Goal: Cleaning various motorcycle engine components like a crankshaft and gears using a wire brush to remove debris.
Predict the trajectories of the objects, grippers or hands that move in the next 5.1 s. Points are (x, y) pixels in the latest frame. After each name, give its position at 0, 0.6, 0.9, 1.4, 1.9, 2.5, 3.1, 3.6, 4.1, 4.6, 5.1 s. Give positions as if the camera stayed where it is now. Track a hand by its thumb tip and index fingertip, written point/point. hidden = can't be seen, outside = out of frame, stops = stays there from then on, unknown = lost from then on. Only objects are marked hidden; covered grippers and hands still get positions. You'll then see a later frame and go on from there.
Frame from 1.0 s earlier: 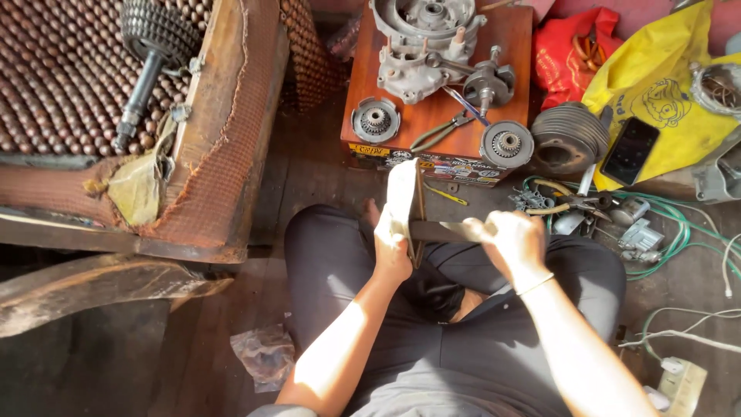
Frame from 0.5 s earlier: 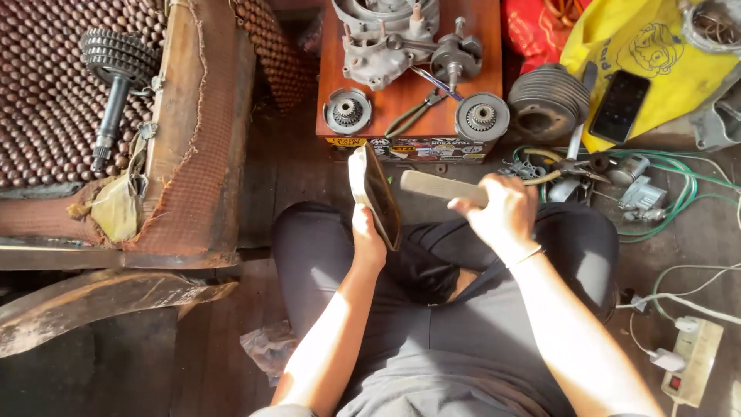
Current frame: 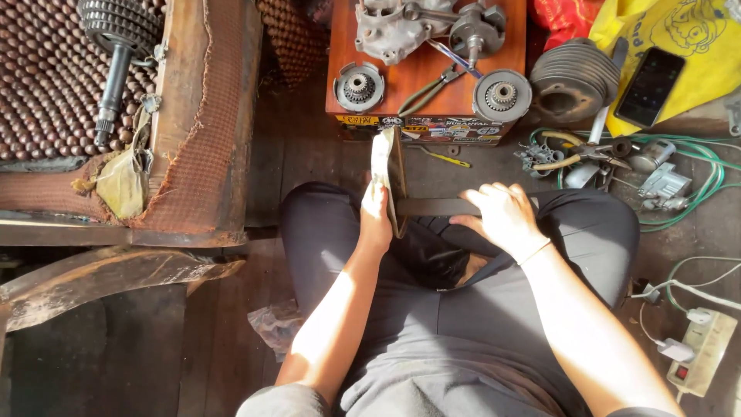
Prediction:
metal engine cover: (389, 180) (400, 182) (385, 177) (400, 177) (399, 173) (396, 171) (400, 173) (390, 173) (395, 171) (406, 176) (406, 174)
flat-handled wire brush: (461, 207) (459, 216) (451, 219) (461, 217) (455, 221) (447, 234) (461, 214) (481, 188) (465, 209) (466, 214) (462, 216)
left hand: (383, 187)/(376, 172) (397, 191)/(396, 175) (382, 184)/(376, 173) (389, 186)/(391, 171) (393, 182)/(395, 167) (391, 182)/(396, 166) (391, 187)/(395, 167) (380, 189)/(390, 170) (389, 185)/(394, 169) (404, 184)/(406, 169) (405, 183)/(404, 168)
right hand: (450, 222)/(463, 196) (446, 225)/(460, 205) (440, 226)/(454, 210) (449, 227)/(465, 217) (441, 231)/(460, 219) (428, 236)/(449, 248) (443, 225)/(461, 213) (475, 199)/(499, 201) (447, 212)/(474, 210) (446, 221)/(472, 218) (445, 219)/(472, 218)

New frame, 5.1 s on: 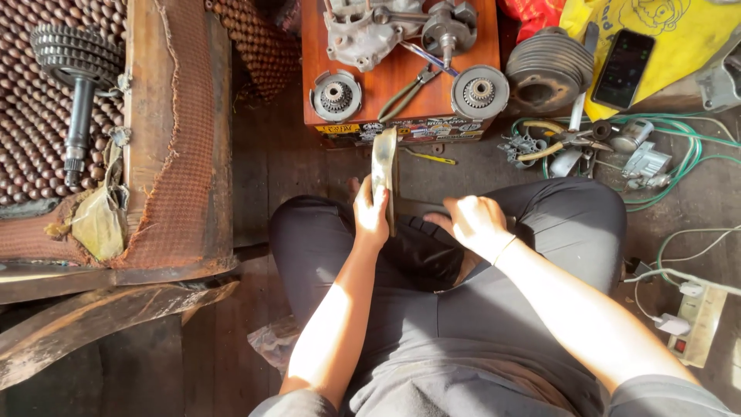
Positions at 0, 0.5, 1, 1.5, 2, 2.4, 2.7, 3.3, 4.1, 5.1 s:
metal engine cover: (384, 177) (386, 179) (386, 181) (392, 182) (392, 183) (396, 184) (399, 189) (403, 190) (393, 185) (398, 190)
flat-handled wire brush: (446, 213) (447, 214) (450, 207) (451, 203) (450, 203) (454, 199) (456, 188) (459, 197) (485, 154) (444, 190)
left hand: (383, 187)/(382, 170) (379, 186)/(383, 174) (382, 186)/(385, 176) (389, 188)/(388, 181) (388, 185)/(391, 182) (393, 183)/(395, 183) (401, 188)/(397, 187) (400, 186)/(403, 195) (390, 181)/(387, 180) (380, 182)/(390, 184)
right hand: (429, 218)/(456, 213) (431, 218)/(457, 215) (435, 213)/(460, 209) (434, 208)/(458, 205) (435, 206)/(457, 203) (439, 201)/(461, 202) (441, 197)/(464, 198) (444, 203)/(463, 202) (481, 165)/(492, 185) (457, 194)/(455, 207)

